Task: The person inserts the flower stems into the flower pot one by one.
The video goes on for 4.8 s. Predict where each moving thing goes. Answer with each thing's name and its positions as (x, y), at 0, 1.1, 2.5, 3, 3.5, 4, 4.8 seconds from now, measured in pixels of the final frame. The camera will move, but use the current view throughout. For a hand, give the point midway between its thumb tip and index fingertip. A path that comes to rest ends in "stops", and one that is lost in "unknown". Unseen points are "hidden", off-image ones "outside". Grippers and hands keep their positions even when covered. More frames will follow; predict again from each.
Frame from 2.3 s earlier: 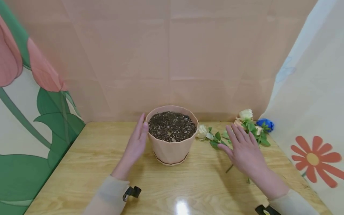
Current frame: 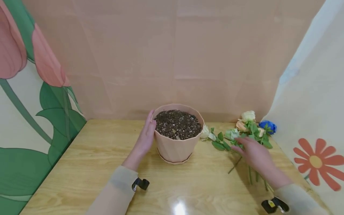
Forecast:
white rose with pink-tinged center: (220, 142) (220, 142) (224, 133) (227, 123) (232, 110) (235, 95) (226, 65)
right hand: (239, 143) (238, 151) (240, 145) (240, 136) (241, 125) (242, 110) (224, 84)

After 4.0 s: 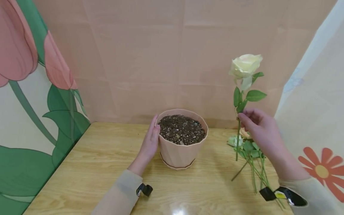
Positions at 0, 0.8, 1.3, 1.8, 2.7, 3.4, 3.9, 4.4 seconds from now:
white rose with pink-tinged center: (241, 100) (233, 72) (198, 78) (187, 83) (183, 89) (180, 88) (187, 85) (178, 92)
right hand: (247, 116) (229, 90) (198, 94) (189, 97) (186, 102) (184, 101) (188, 97) (182, 104)

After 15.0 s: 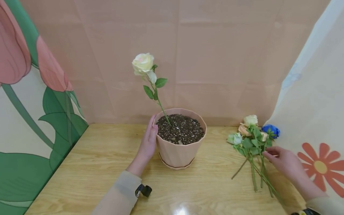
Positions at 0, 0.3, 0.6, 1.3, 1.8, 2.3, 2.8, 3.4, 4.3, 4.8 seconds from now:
cream white rose: (258, 140) (258, 140) (258, 140) (261, 139) (267, 136) (269, 126) (263, 101) (246, 70) (200, 72) (193, 77)
right hand: (272, 150) (269, 152) (266, 153) (271, 153) (273, 149) (270, 139) (259, 118) (236, 92) (198, 88) (193, 95)

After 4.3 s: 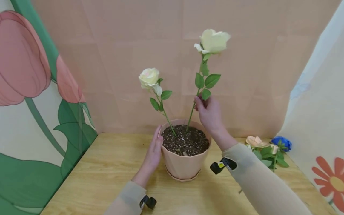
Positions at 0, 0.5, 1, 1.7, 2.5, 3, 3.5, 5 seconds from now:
cream white rose: (202, 85) (195, 91) (191, 96) stops
right hand: (202, 98) (197, 105) (194, 110) (193, 114) stops

